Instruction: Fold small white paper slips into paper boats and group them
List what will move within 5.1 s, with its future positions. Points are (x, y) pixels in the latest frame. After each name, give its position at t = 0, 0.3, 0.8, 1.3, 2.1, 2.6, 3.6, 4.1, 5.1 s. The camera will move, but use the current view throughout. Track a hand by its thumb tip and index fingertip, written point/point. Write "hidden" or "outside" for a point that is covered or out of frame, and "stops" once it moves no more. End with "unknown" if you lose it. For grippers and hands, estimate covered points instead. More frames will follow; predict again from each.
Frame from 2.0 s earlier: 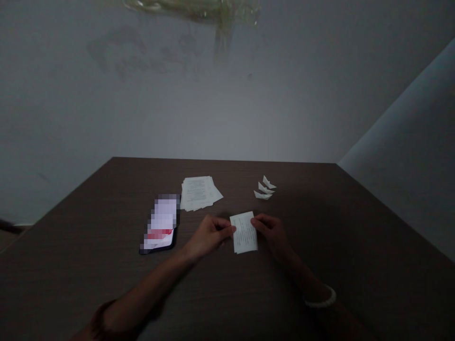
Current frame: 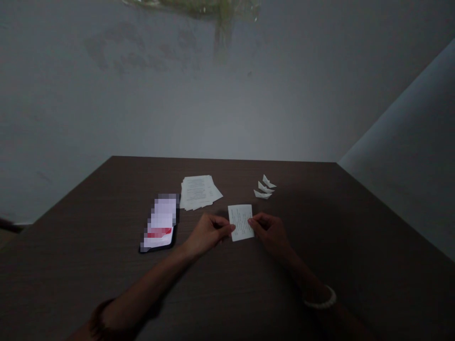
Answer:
small white printed paper slip: (241, 223) (239, 220) (240, 219) (239, 217) (248, 227) (246, 234) (244, 243) (243, 243) (239, 245)
left hand: (237, 225)/(233, 237) (235, 225)/(233, 235) (234, 223)/(234, 232) (236, 223)/(231, 238) (234, 232)/(230, 245) (232, 225)/(233, 229) (231, 249)/(231, 238) (232, 255)/(232, 239) (231, 248)/(231, 239)
right hand: (249, 220)/(249, 226) (248, 220)/(248, 228) (249, 223)/(248, 228) (249, 220)/(247, 228) (253, 218)/(252, 220) (250, 224)/(249, 227) (242, 233)/(240, 235) (241, 232)/(239, 232) (236, 230)/(238, 234)

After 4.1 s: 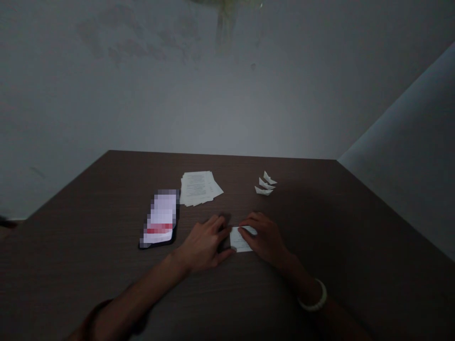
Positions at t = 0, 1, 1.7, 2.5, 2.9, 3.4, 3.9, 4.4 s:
left hand: (232, 251)/(232, 235) (231, 244)/(231, 236) (230, 244)/(230, 236) (229, 245)/(230, 236) (229, 243)/(229, 238) (231, 250)/(240, 233) (227, 251)/(232, 242) (224, 250)/(224, 253)
right hand: (241, 229)/(239, 229) (236, 226)/(238, 231) (239, 225)/(240, 229) (261, 223)/(261, 226) (254, 232)/(248, 228) (247, 237)/(238, 235) (247, 236)/(237, 234) (239, 235)/(236, 231)

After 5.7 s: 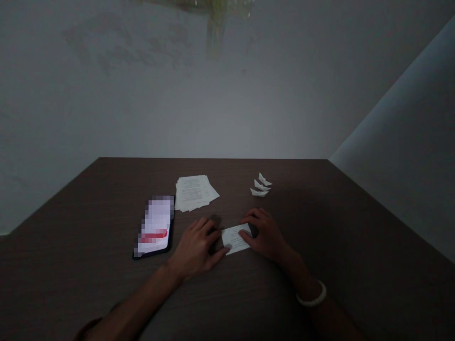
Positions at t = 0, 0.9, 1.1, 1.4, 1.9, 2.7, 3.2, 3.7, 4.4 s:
small white printed paper slip: (237, 239) (234, 240) (235, 240) (232, 233) (227, 230) (230, 241) stops
left hand: (227, 250)/(222, 238) (227, 249)/(226, 230) (226, 246)/(227, 223) (224, 236)/(223, 221) (220, 227)/(219, 224) (229, 256)/(233, 225) (228, 251)/(236, 240) stops
right hand: (242, 233)/(241, 225) (238, 236)/(237, 230) (239, 232)/(240, 233) (238, 226)/(239, 228) (237, 229)/(238, 231) (239, 231)/(238, 233) stops

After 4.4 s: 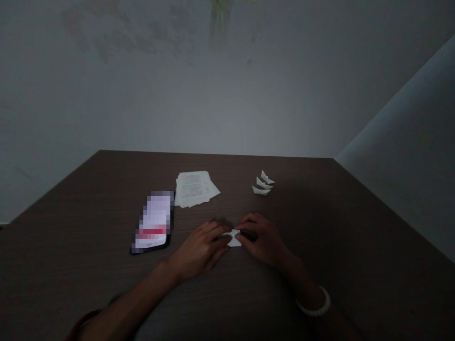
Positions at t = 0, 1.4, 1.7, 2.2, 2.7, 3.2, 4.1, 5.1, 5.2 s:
left hand: (228, 248)/(235, 241) (228, 248)/(234, 246) (228, 248)/(234, 246) (227, 248)/(234, 244) (227, 249)/(234, 243) (228, 249)/(235, 241) (229, 249)/(228, 242) (226, 245)/(230, 234) (226, 245)/(230, 232)

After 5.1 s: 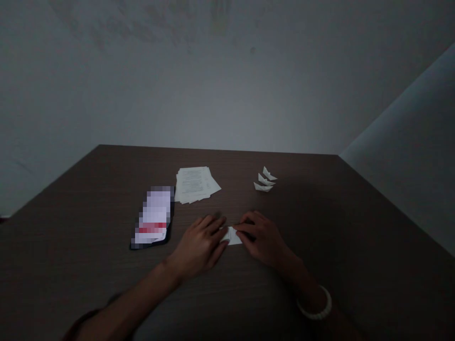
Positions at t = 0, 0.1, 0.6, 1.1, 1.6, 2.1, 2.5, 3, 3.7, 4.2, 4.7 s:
left hand: (226, 241)/(230, 230) (226, 241)/(231, 228) (225, 241)/(232, 227) (220, 239)/(219, 235) (219, 241)/(223, 234) (222, 247)/(229, 236) (223, 247)/(229, 237) (224, 249)/(226, 242) stops
right hand: (239, 232)/(232, 229) (239, 232)/(233, 229) (239, 232)/(233, 228) (238, 232)/(233, 228) (239, 230)/(233, 227) (237, 224)/(237, 223) (232, 225)/(238, 223) (237, 221)/(241, 222) (244, 217)/(245, 219) (235, 223)/(238, 222) (243, 217)/(243, 218)

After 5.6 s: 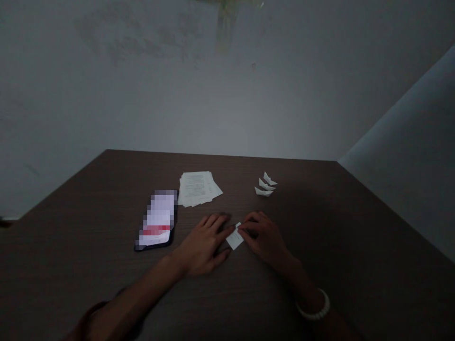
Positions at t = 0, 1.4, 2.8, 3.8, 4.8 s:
left hand: (228, 251)/(237, 230) (232, 252)/(232, 233) (232, 251)/(235, 229) (227, 251)/(232, 232) (222, 237)/(231, 231)
right hand: (241, 230)/(238, 230) (234, 226)/(237, 229) (238, 240)/(239, 231) (239, 244)/(241, 233) (244, 234)/(239, 238)

